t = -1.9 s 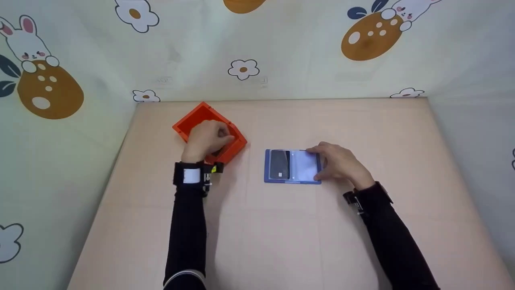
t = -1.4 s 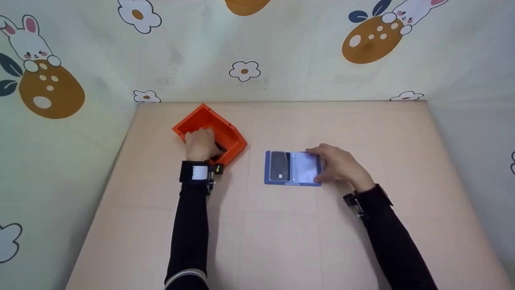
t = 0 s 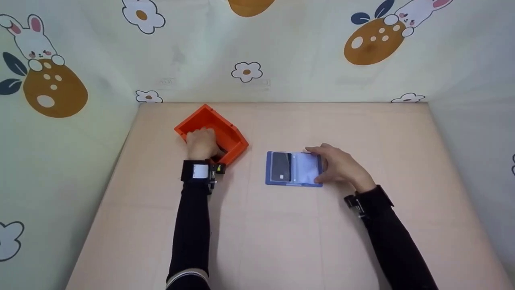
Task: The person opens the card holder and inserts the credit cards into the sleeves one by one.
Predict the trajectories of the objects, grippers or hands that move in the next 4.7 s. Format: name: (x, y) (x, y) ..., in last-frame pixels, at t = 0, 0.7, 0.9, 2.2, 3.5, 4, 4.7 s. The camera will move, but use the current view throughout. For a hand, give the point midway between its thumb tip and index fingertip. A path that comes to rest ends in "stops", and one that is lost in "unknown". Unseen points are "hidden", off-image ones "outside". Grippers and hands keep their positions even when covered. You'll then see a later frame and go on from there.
black credit card: (220, 150) (219, 144) (214, 138) (288, 163) (298, 167) (307, 169) (307, 169)
left hand: (214, 151) (213, 141) (215, 136) (283, 155) (294, 167) (298, 166) (283, 168)

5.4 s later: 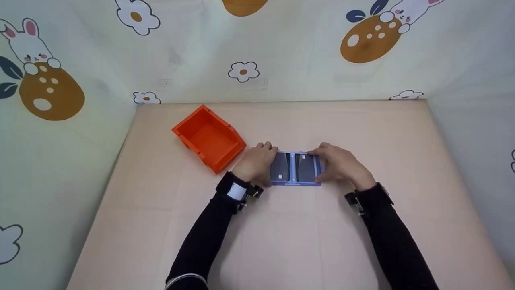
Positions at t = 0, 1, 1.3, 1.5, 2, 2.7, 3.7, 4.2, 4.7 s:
blue card holder: (294, 169) (295, 169) (298, 169) (305, 167) stops
left hand: (271, 170) (278, 161) (291, 159) (297, 165) (304, 173) (307, 171) (307, 171) (308, 167) (308, 166)
right hand: (309, 171) (309, 170) (310, 164) (313, 159) (315, 161) (317, 160) (321, 168) (308, 167) (306, 166)

